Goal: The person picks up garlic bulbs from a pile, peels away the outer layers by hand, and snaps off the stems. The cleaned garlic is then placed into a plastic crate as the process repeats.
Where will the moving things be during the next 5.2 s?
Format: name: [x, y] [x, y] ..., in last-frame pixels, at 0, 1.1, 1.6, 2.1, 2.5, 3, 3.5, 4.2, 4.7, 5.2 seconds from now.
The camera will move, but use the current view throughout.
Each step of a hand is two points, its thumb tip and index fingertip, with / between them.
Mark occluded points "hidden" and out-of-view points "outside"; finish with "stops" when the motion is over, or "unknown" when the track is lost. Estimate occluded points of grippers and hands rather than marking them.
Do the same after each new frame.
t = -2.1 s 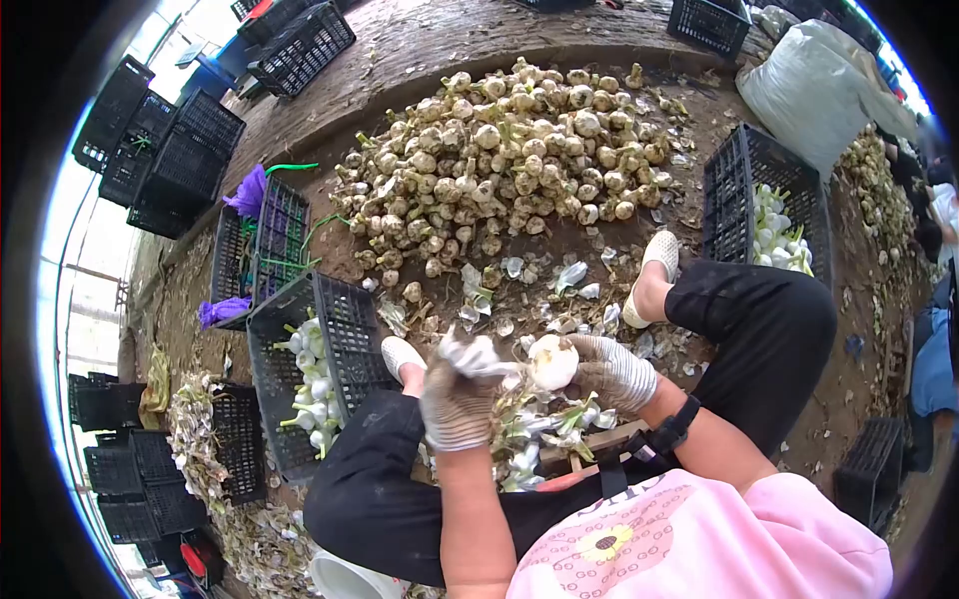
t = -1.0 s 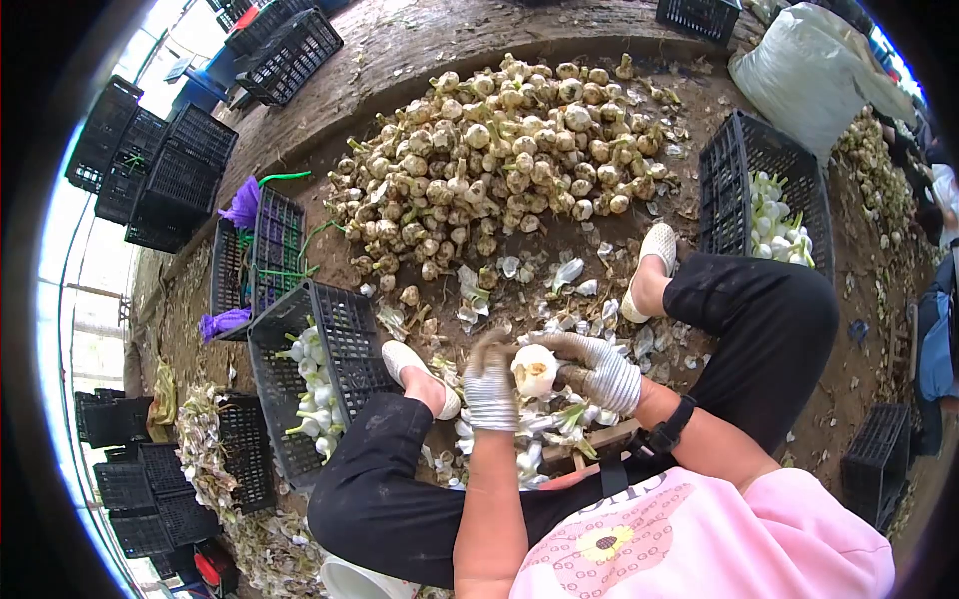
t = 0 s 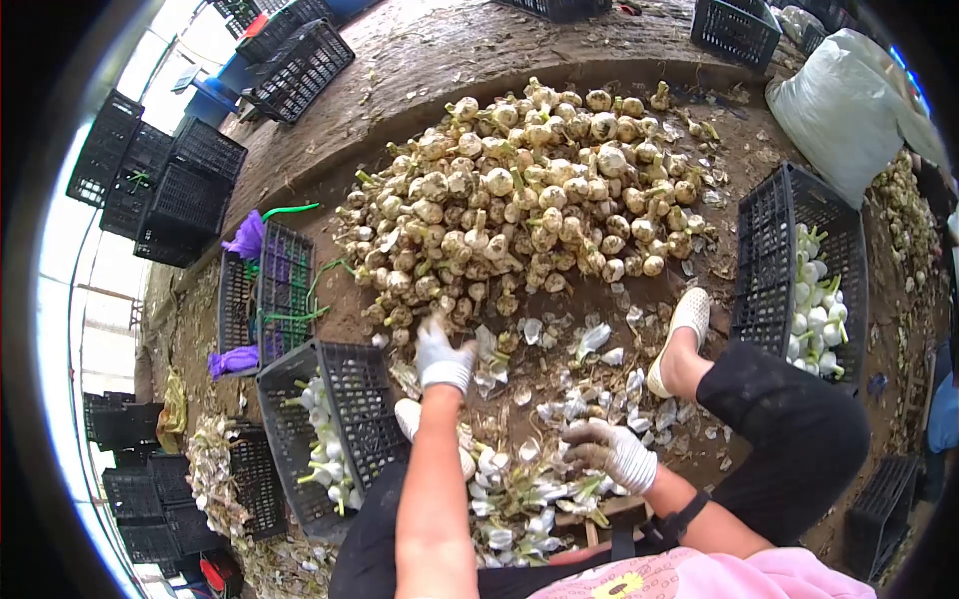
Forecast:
garlic bulb: hidden [553, 471] [558, 485] [556, 487] [532, 500] [541, 479] [547, 479] [550, 517] [569, 495] [497, 480]
left hand: [472, 344]/[439, 313] [566, 488]/[541, 450] [575, 505]/[544, 471] [568, 505]/[546, 470] [497, 484]/[523, 477] [508, 467]/[513, 445] [493, 511]/[505, 450] [511, 469]/[511, 466] [431, 489]/[442, 487] [522, 494]/[500, 458]
right hand: [578, 449]/[567, 442] [578, 449]/[567, 441] [576, 465]/[569, 451] [573, 473]/[562, 460] [557, 500]/[550, 485] [562, 489]/[553, 475] [555, 506]/[546, 458] [561, 544]/[542, 487] [582, 517]/[552, 479] [566, 485]/[556, 473]

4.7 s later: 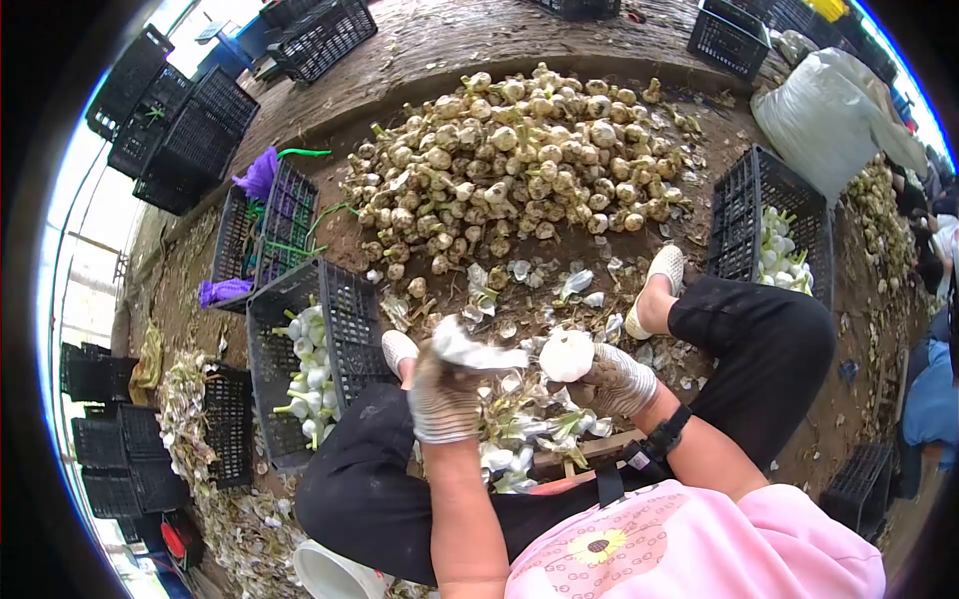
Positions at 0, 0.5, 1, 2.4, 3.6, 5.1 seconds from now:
garlic bulb: [566, 355] [491, 364] hidden hidden hidden hidden
left hand: [434, 344]/[445, 343] [515, 380]/[496, 341] [511, 308]/[484, 296] [490, 468]/[497, 454] [447, 233]/[425, 235] [567, 360]/[541, 332]
right hand: [582, 366]/[548, 349] [559, 368]/[547, 363] [619, 297]/[606, 295] [577, 328]/[564, 330] [577, 321]/[572, 326] [570, 347]/[562, 339]

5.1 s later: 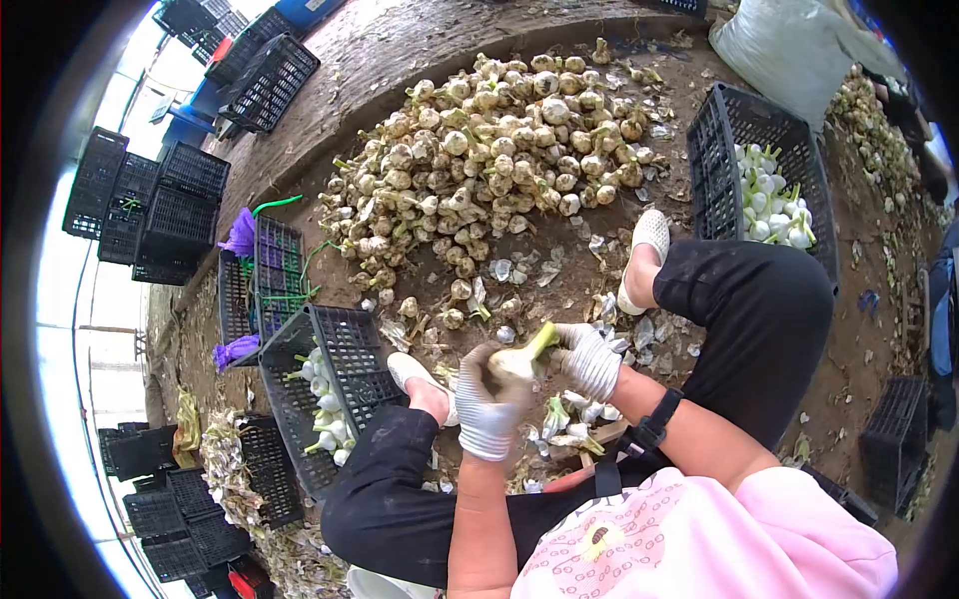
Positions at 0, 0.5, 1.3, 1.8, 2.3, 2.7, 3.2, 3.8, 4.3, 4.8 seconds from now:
garlic bulb: [514, 365] [491, 373] [530, 362] [515, 376] [486, 374] [450, 394] [521, 357] [518, 368] stops
left hand: [530, 370]/[501, 346] [471, 382]/[492, 349] [551, 381]/[508, 346] [493, 377]/[498, 348] [456, 368]/[478, 350] [413, 379]/[438, 361] [505, 372]/[492, 363] [480, 365]/[481, 364] [500, 374]/[500, 374] [505, 377]/[499, 368]
right hand: [536, 354]/[527, 347] [542, 344]/[537, 342] [539, 333]/[536, 331] [536, 360]/[525, 355] [550, 328]/[546, 327] [543, 407]/[532, 361] [528, 371]/[523, 343] [526, 383]/[516, 353] [532, 389]/[526, 354] [529, 385]/[527, 348]

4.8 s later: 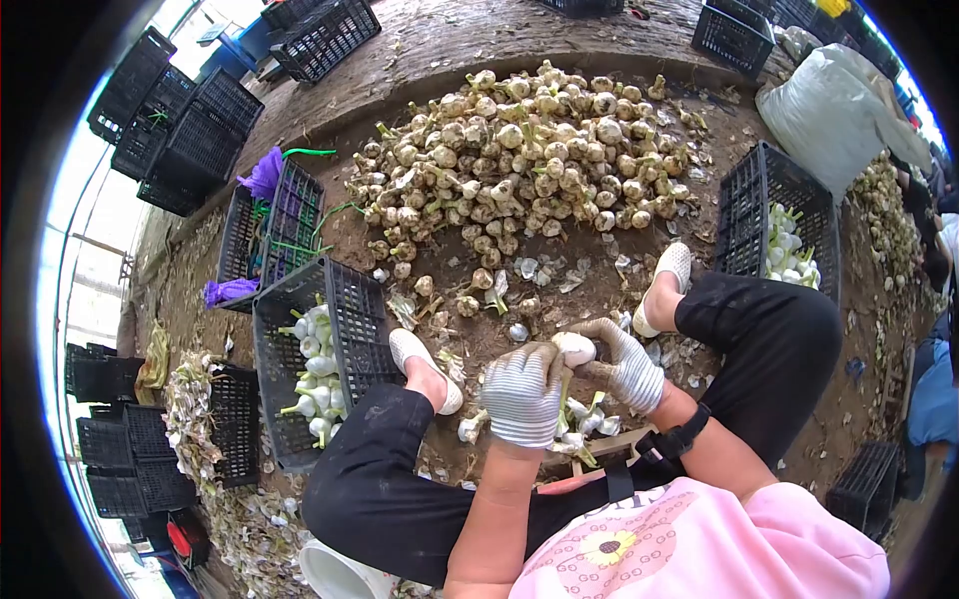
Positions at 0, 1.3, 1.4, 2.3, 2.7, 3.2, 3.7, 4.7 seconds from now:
garlic bulb: [572, 350] [573, 358] [573, 358] [539, 355] [770, 264] hidden hidden hidden
left hand: [553, 359]/[551, 349] [455, 339]/[450, 332] [452, 342]/[446, 336] [486, 384]/[488, 373] [551, 370]/[542, 362] [455, 316]/[435, 318] [417, 208]/[401, 210] [580, 380]/[552, 338]
right hand: [575, 371]/[573, 337] [586, 376]/[557, 353] [586, 373]/[557, 353] [547, 368]/[525, 365] [731, 268]/[719, 263] [577, 333]/[565, 331] [569, 324]/[566, 328] [578, 330]/[567, 333]

